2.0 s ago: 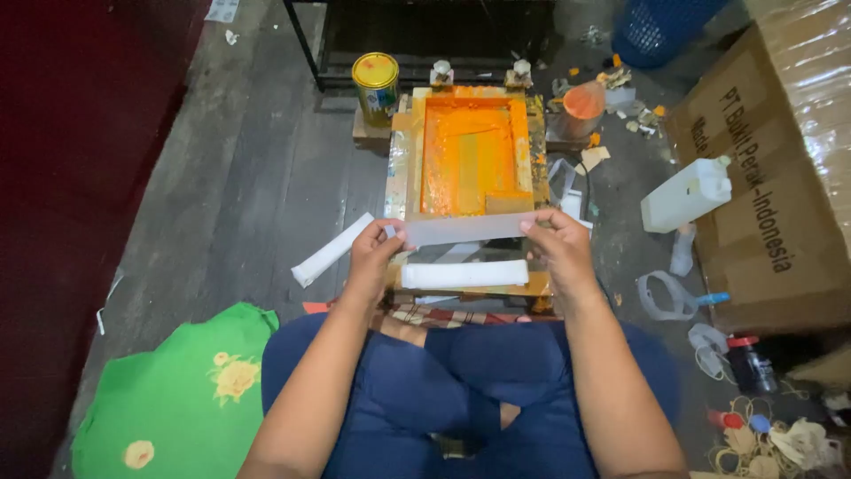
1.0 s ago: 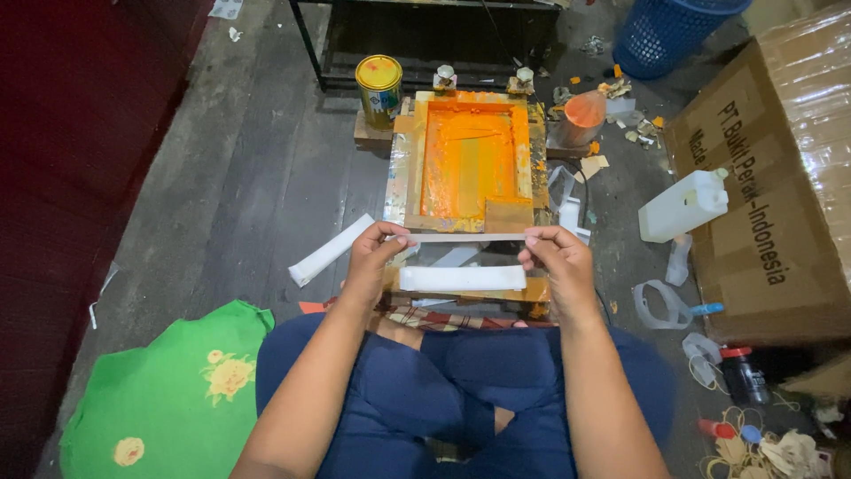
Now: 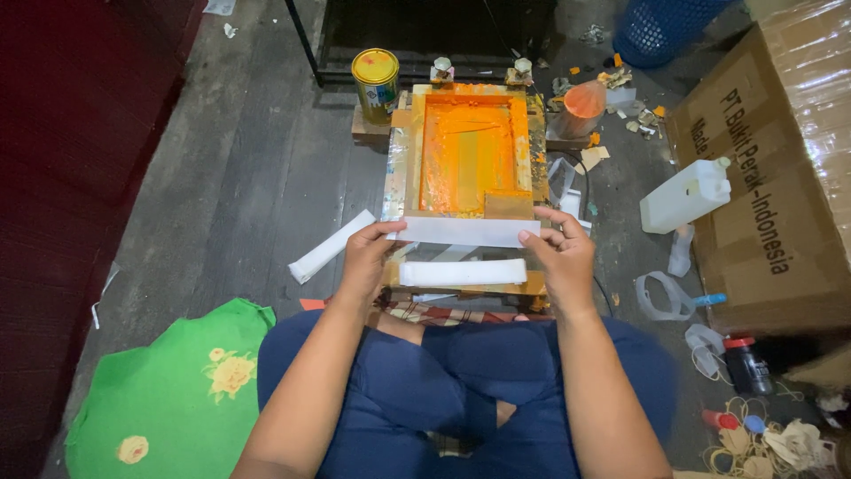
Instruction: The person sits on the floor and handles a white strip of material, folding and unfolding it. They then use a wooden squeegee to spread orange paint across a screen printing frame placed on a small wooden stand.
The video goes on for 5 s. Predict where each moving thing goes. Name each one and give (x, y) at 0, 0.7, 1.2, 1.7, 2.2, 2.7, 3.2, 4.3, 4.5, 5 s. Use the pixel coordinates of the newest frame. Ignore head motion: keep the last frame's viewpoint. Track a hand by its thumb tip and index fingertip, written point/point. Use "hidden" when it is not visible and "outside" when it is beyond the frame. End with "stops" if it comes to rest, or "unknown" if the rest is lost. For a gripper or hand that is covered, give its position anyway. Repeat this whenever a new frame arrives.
translucent white strip: (464, 232) (469, 232) (470, 228) (503, 258) (512, 266) (506, 263) (497, 260) (466, 248) (459, 245) (444, 238)
left hand: (399, 232)/(403, 224) (406, 237)/(404, 219) (403, 235)/(399, 218) (424, 264)/(433, 238) (433, 274)/(449, 253) (429, 263)/(434, 248) (425, 257)/(424, 241) (407, 238)/(402, 226) (401, 236)/(397, 216) (383, 230)/(377, 211)
right hand: (521, 233)/(535, 210) (523, 235)/(532, 219) (521, 235)/(517, 211) (467, 255)/(460, 235) (459, 261)/(453, 245) (460, 260)/(455, 242) (475, 253)/(464, 239) (488, 247)/(480, 232) (489, 247)/(484, 231) (496, 241)/(492, 223)

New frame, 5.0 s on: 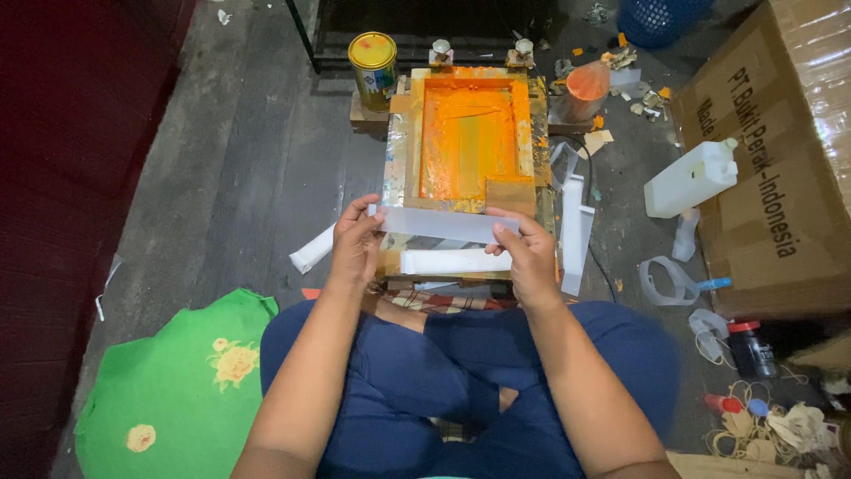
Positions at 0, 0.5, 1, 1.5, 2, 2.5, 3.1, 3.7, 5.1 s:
translucent white strip: (444, 224) (438, 221) (441, 220) (434, 216) (407, 238) (391, 245) (388, 243) (398, 241) (420, 238)
left hand: (382, 216)/(376, 197) (379, 214)/(370, 200) (383, 212)/(373, 199) (378, 207)/(383, 194) (432, 241)/(444, 218) (447, 247)/(464, 233) (447, 247)/(462, 237) (439, 240)/(453, 231) (432, 236)/(442, 223)
right hand: (497, 226)/(493, 208) (498, 225)/(494, 209) (510, 220)/(506, 207) (505, 223)/(502, 207) (471, 245)/(470, 228) (457, 255)/(458, 248) (454, 255)/(458, 252) (461, 249)/(463, 245) (484, 230)/(489, 227)

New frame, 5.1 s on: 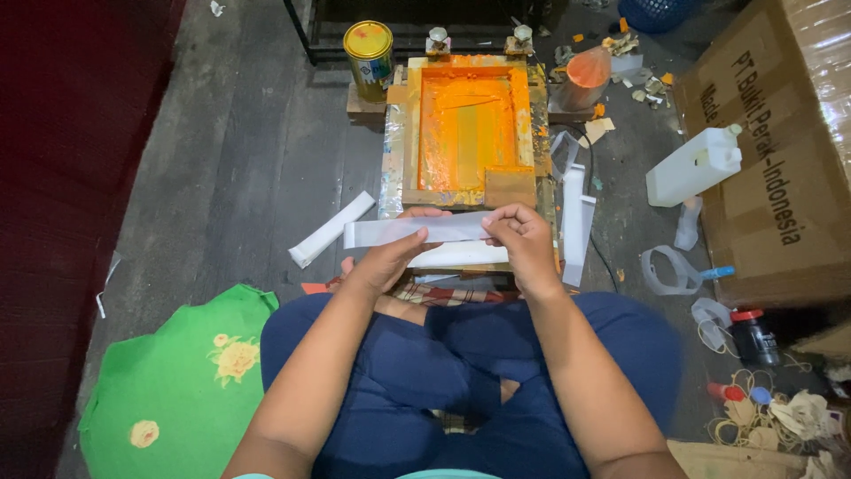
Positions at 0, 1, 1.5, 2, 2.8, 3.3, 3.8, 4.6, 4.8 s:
translucent white strip: (419, 230) (452, 222) (469, 217) (474, 219) (468, 219) (458, 216) (444, 217) (377, 218) (351, 215)
left hand: (431, 228)/(441, 214) (427, 226)/(435, 208) (425, 225)/(432, 208) (427, 230)/(429, 211) (420, 229)/(421, 210) (399, 227)/(405, 207) (380, 231)/(386, 209) (315, 237)/(324, 224) (303, 237)/(308, 230)
right hand: (484, 221)/(489, 218) (518, 203)/(522, 204) (538, 199)/(540, 199) (540, 198)/(543, 197) (530, 199)/(533, 198) (521, 202)/(521, 199) (506, 213)/(505, 204) (436, 214)/(435, 205) (399, 206)/(395, 200)

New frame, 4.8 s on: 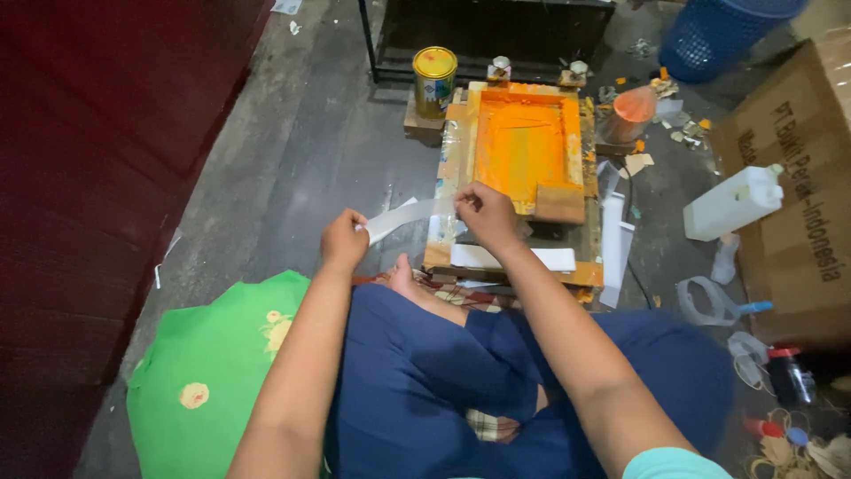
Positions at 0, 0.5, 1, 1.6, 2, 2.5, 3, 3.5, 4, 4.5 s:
translucent white strip: (410, 212) (388, 216) (386, 224) (386, 228) stops
left hand: (360, 229)/(364, 224) (363, 240)/(355, 229) (356, 241)/(352, 233) (355, 247)/(355, 246) (360, 245)/(359, 245) (361, 249)/(357, 246) (361, 248)/(358, 246) (364, 250)/(359, 245) (365, 250)/(359, 244) (367, 247)/(359, 236)
right hand: (459, 206)/(455, 200) (411, 186)/(404, 181) (414, 206)/(408, 199) (410, 206)/(411, 191) (418, 217)/(409, 200) (419, 214)/(407, 202) (415, 213)/(406, 205) (417, 215)/(407, 203) stops

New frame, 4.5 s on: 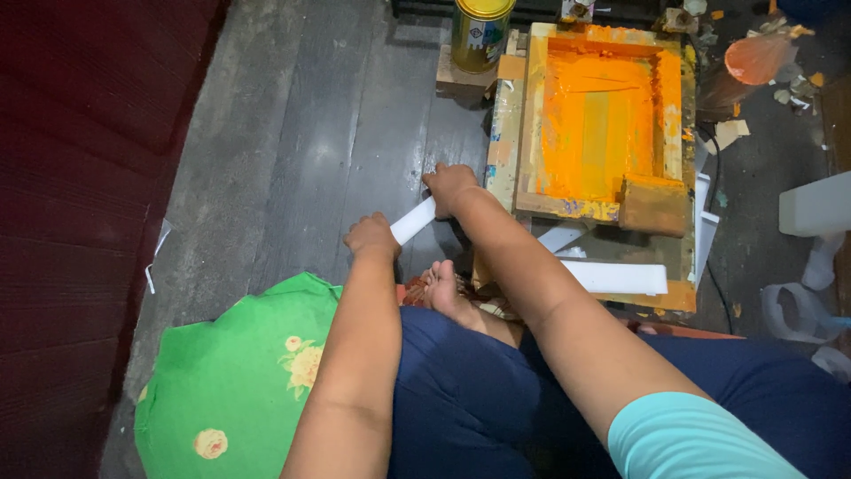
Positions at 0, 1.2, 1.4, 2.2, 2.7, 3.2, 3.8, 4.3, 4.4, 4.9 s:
left hand: (387, 243)/(377, 228) (390, 243)/(380, 229) (388, 241)/(380, 229) (383, 241)/(380, 229) (382, 242)/(379, 233) (384, 241)/(380, 232) (394, 243)/(381, 226) (399, 239)/(379, 207) (404, 240)/(379, 199) (408, 208)/(379, 184)
right hand: (445, 207)/(428, 181) (443, 207)/(428, 185) (443, 208)/(427, 186) (446, 209)/(428, 184) (446, 209)/(428, 183) (446, 208)/(429, 183) (441, 208)/(428, 177) (435, 200)/(431, 175) (428, 198)/(428, 175) (457, 181)/(448, 162)

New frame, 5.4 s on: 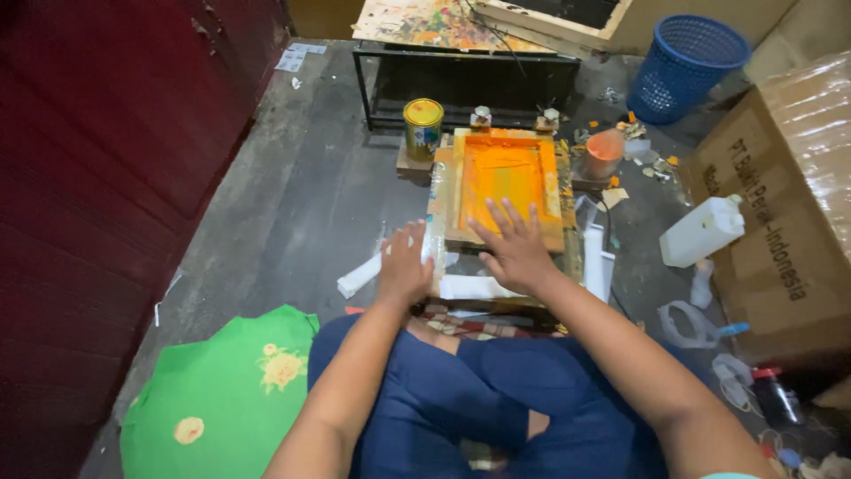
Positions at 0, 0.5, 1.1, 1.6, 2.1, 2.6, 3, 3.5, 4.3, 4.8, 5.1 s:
translucent white strip: hidden (502, 284) (502, 284) (502, 284) (502, 284) (501, 283) (503, 282) (505, 281) (511, 272) (517, 246) (523, 244)
left hand: (430, 257)/(422, 223) (484, 301)/(479, 259) (484, 302)/(473, 271) (480, 298)/(471, 275) (484, 299)/(471, 277) (479, 295)/(470, 276) (479, 291)/(473, 273) (481, 290)/(474, 272) (481, 282)/(476, 262) (461, 257)/(451, 234) (469, 253)/(460, 237)
right hand: (482, 255)/(468, 222) (530, 294)/(521, 252) (525, 300)/(516, 272) (524, 286)/(520, 278) (531, 287)/(516, 267) (531, 289)/(517, 268) (531, 289)/(522, 270) (530, 290)/(523, 271) (538, 286)/(532, 264) (556, 265)/(551, 237) (557, 263)/(550, 237)

